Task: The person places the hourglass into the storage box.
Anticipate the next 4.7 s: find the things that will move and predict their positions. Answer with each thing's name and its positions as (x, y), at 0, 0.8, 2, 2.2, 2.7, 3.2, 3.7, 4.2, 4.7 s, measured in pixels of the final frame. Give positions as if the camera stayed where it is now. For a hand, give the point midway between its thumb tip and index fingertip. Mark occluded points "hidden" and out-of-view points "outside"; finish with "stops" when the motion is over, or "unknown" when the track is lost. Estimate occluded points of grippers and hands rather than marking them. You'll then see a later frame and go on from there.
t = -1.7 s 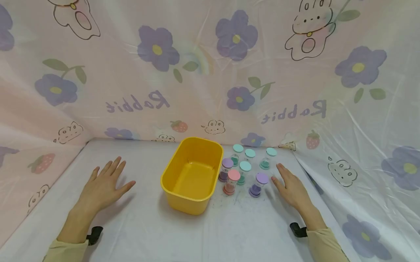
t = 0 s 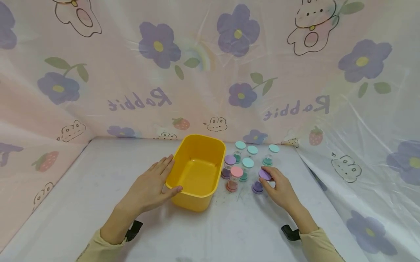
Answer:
purple hourglass: (261, 182) (262, 182) (261, 166) (258, 161) (244, 149) (222, 146) (204, 151) (197, 154) (194, 156)
right hand: (264, 174) (265, 176) (265, 157) (262, 152) (246, 139) (222, 136) (202, 143) (195, 147) (191, 151)

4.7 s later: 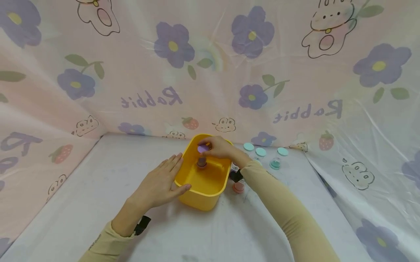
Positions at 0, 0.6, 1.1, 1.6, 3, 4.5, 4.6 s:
right hand: (200, 150) (201, 150) (201, 148) (207, 146) (261, 157) (257, 165) (257, 165)

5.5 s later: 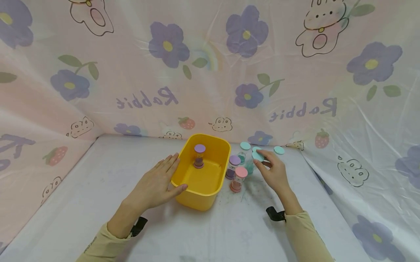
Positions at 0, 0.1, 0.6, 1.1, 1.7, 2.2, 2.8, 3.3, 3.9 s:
teal hourglass: (253, 163) (254, 162) (253, 155) (249, 148) (235, 144) (219, 148) (208, 158) (199, 164) (195, 165)
right hand: (259, 157) (259, 155) (261, 149) (256, 142) (242, 137) (224, 141) (207, 153) (198, 159) (193, 160)

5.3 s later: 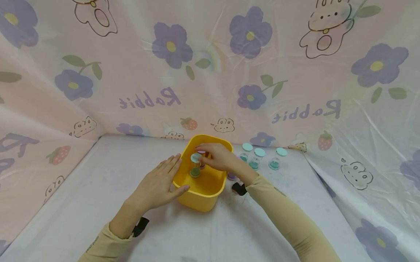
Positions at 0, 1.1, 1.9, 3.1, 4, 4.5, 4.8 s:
pink hourglass: (238, 184) (238, 184) (240, 181) (242, 181) (245, 173) (244, 167) (242, 161)
right hand: (198, 155) (241, 154) (246, 172) (244, 176) (249, 165) (249, 156) (247, 150)

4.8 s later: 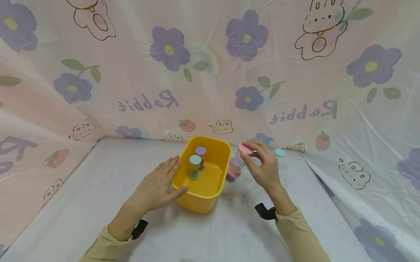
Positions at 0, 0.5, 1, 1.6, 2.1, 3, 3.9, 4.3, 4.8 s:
pink hourglass: (240, 161) (228, 154) (215, 159) (202, 167) (194, 172) (189, 175) stops
right hand: (244, 151) (233, 144) (217, 151) (203, 162) (194, 169) (188, 171) (189, 171) (194, 167) (218, 150)

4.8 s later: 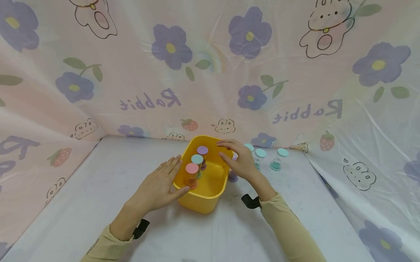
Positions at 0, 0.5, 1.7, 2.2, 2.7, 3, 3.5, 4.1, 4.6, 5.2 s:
purple hourglass: (235, 172) (235, 172) (236, 170) (236, 170) (240, 166) (242, 164) (245, 158) (239, 153) (224, 158) (205, 171)
right hand: (220, 150) (241, 152) (237, 163) (239, 163) (244, 159) (246, 155) (251, 148) (243, 143) (226, 148) (206, 164)

